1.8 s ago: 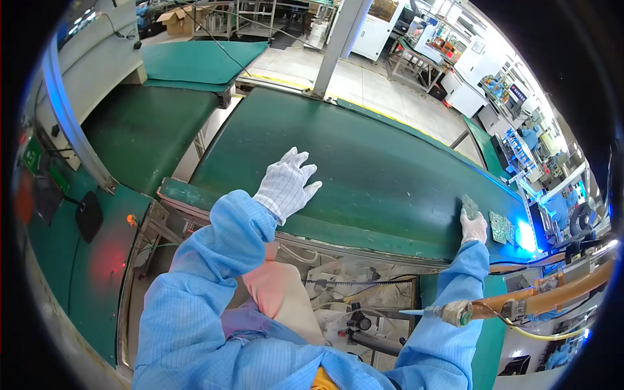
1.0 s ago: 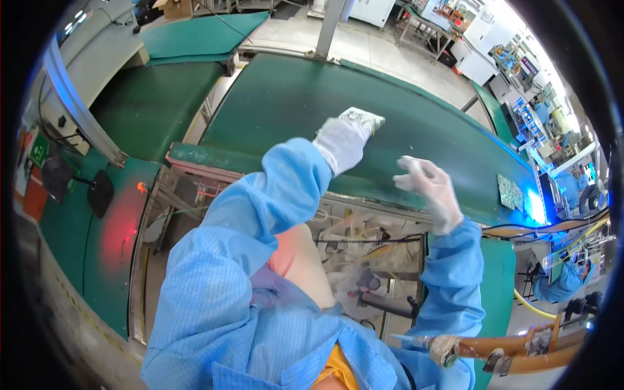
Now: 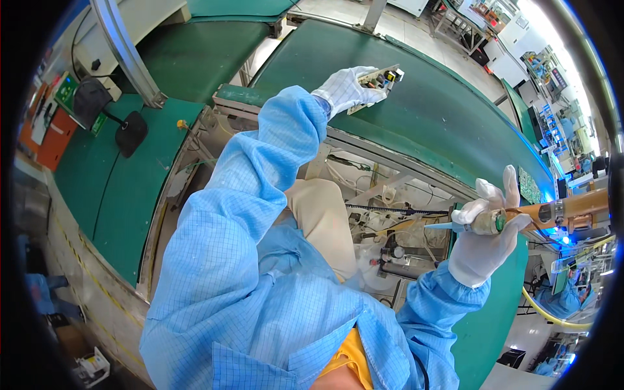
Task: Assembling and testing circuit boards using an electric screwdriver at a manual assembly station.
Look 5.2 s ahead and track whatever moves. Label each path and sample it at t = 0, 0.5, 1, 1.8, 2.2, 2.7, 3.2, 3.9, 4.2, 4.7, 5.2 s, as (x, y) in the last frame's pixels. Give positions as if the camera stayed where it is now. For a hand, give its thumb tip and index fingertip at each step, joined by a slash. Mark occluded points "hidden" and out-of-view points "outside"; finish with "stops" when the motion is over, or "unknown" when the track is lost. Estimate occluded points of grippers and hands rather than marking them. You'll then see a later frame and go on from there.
cream and green circuit board: (376, 86) (221, 117) (135, 153) (125, 144) (214, 139) (361, 184) (385, 203) (386, 208) (386, 215) (386, 218) (374, 215)
amber glue dispenser with blue nozzle: (509, 219) (524, 217) (525, 193) (520, 189) (513, 177) (507, 174) (491, 173) (478, 189) (476, 186) (470, 188) (469, 186)
left hand: (381, 93)/(374, 72) (203, 124)/(214, 107) (112, 161)/(123, 144) (98, 153)/(111, 136) (202, 151)/(213, 127) (354, 192)/(359, 164) (376, 212)/(382, 184) (378, 222)/(385, 187) (376, 229)/(386, 197) (367, 242)/(382, 205) (343, 233)/(365, 226)
right hand: (531, 220)/(506, 168) (529, 198)/(517, 158) (521, 172)/(507, 143) (522, 171)/(505, 141) (512, 155)/(487, 127) (502, 144)/(469, 115) (512, 152)/(480, 117) (519, 177)/(484, 146) (514, 170)/(486, 141) (510, 170)/(476, 140) (495, 156)/(465, 126)

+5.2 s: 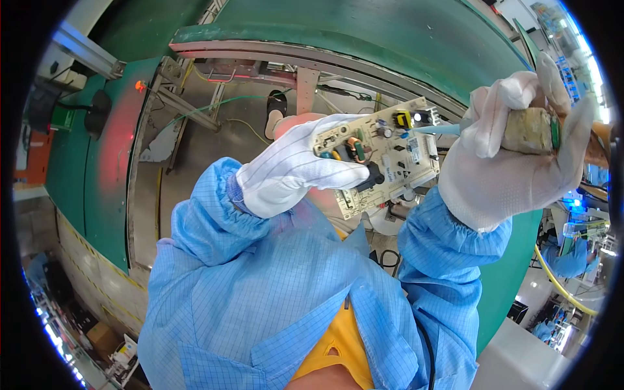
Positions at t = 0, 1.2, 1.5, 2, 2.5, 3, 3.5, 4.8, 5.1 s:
cream and green circuit board: (378, 158) (360, 170) (354, 166) (356, 170) (350, 159) (347, 154) (343, 143) (144, 21) (136, 28)
cream and green circuit board: (594, 176) (594, 176) (594, 176) (594, 176) (594, 176) (594, 176) (594, 176) (594, 176) (565, 89)
amber glue dispenser with blue nozzle: (560, 135) (546, 128) (550, 133) (543, 135) (548, 144) (548, 149) (566, 159) (529, 236) (529, 236)
left hand: (336, 185)/(366, 174) (353, 189)/(357, 135) (342, 173)/(349, 131) (344, 171)/(348, 130) (332, 152)/(342, 130) (317, 139)/(334, 124) (312, 142)/(328, 113) (153, 17)/(134, 16) (180, 1)/outside
right hand: (567, 90)/(518, 33) (529, 96)/(539, 55) (520, 93)/(540, 60) (535, 113)/(558, 80) (589, 151)/(541, 68) (576, 143)/(531, 70) (591, 189)/(558, 94) (517, 115)/(539, 123) (518, 126)/(536, 130)

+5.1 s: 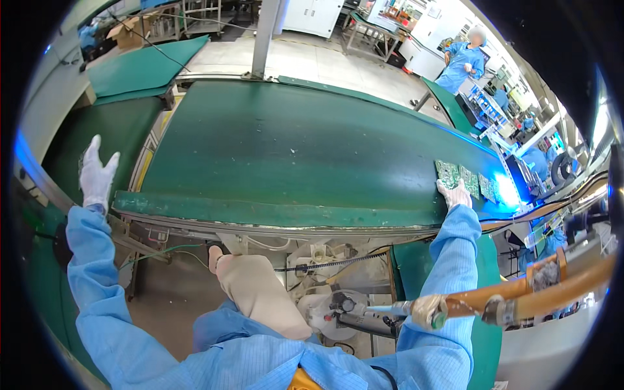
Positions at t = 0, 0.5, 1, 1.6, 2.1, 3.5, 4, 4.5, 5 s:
cream and green circuit board: (82, 168) (66, 181) stops
cream and green circuit board: (448, 175) (328, 164) (248, 141) (167, 211) (85, 273) (123, 272) (251, 279) (272, 297) (283, 319)
amber glue dispenser with blue nozzle: (454, 306) (454, 306) (454, 306) (457, 272) (452, 245) (442, 245) (417, 256) (392, 255) (386, 288)
left hand: (112, 155)/(97, 135) (325, 200)/(320, 148) (258, 156)/(250, 138) (146, 223)/(159, 197) (81, 288)/(70, 264) (103, 274)/(109, 249) (223, 273)/(241, 249) (256, 303)/(266, 265) (278, 330)/(278, 283)
right hand: (437, 188)/(456, 179) (344, 168)/(357, 154) (434, 222)/(399, 212) (469, 280)/(437, 225) (449, 233)/(404, 196) (442, 244)/(410, 186) (420, 248)/(369, 198) (401, 239)/(332, 187) (401, 286)/(321, 242)

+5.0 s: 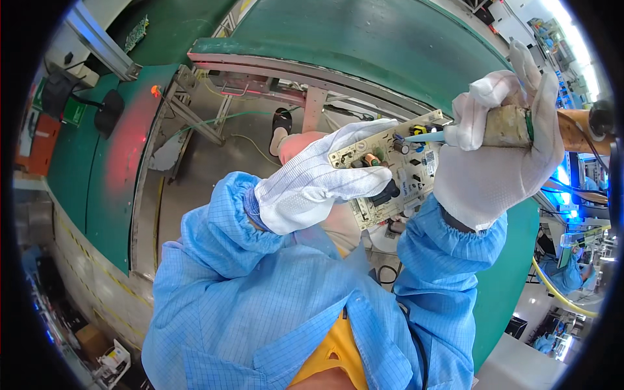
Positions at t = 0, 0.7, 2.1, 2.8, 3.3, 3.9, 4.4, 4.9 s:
cream and green circuit board: (392, 168) (378, 166) (371, 171) (369, 177) (361, 166) (362, 165) (347, 139) (181, 16)
amber glue dispenser with blue nozzle: (536, 127) (546, 132) (542, 130) (538, 133) (546, 144) (545, 147) (559, 154) (551, 225)
left hand: (385, 177)/(392, 131) (366, 171)/(376, 135) (345, 151)/(363, 134) (343, 155)/(359, 138) (321, 136)/(344, 129) (310, 132)/(334, 128) (310, 117)/(333, 107) (180, 14)/(163, 11)
right hand: (561, 109)/(507, 48) (564, 125)/(520, 64) (560, 121)/(518, 75) (568, 136)/(518, 76) (563, 138)/(525, 90) (558, 134)/(517, 93) (575, 190)/(556, 115) (499, 111)/(490, 122)

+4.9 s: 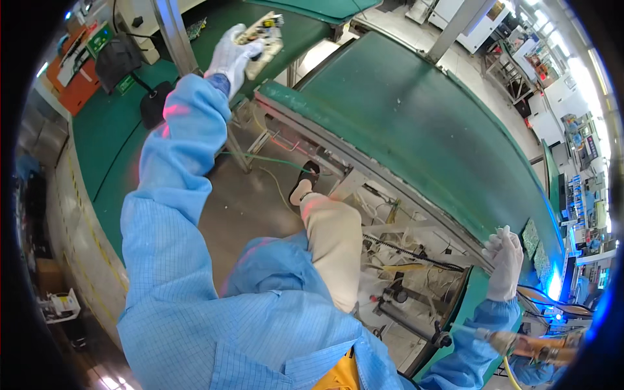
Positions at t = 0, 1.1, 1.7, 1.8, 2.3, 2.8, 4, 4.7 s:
cream and green circuit board: (261, 44) (210, 39) stops
cream and green circuit board: (529, 237) (509, 197) (448, 129) (420, 120) (284, 138) (166, 130) (179, 129) (407, 240)
amber glue dispenser with blue nozzle: (524, 346) (524, 346) (524, 346) (524, 346) (522, 344) (542, 305) (538, 291) (536, 282)
left hand: (260, 41)/(245, 28) (421, 131)/(436, 100) (427, 151)/(433, 133) (411, 130)/(414, 132) (274, 142)/(292, 128) (168, 132)/(184, 117) (175, 130)/(190, 109) (399, 247)/(413, 223)
right hand: (510, 228)/(499, 235) (508, 214)/(516, 203) (528, 202)/(519, 180) (558, 242)/(535, 209) (539, 359)/(556, 282) (546, 280)/(544, 233) (543, 271)/(537, 232) (534, 258)/(533, 220)

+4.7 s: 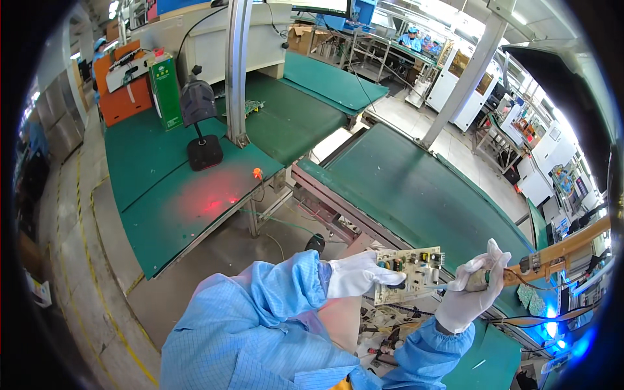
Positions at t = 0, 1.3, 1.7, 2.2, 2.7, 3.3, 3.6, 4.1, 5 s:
cream and green circuit board: (408, 275) (408, 299) (407, 299) (402, 296) (400, 304) (398, 297) (398, 298) (392, 294) (388, 287)
amber glue dispenser with blue nozzle: (503, 276) (520, 279) (525, 280) (522, 278) (509, 283) (518, 284) (518, 286) (521, 288) (530, 293)
left hand: (402, 281)/(410, 268) (405, 308)/(411, 289) (399, 310)/(412, 292) (378, 309)/(399, 304) (390, 305)/(399, 297) (390, 292)/(395, 289) (391, 294)/(396, 289) (378, 286)/(385, 283) (377, 281)/(383, 279)
right hand: (499, 264)/(493, 242) (508, 265)/(489, 240) (505, 268)/(485, 253) (510, 266)/(484, 248) (514, 275)/(491, 250) (513, 271)/(493, 248) (507, 269)/(496, 246) (509, 274)/(488, 250) (523, 279)/(505, 256)

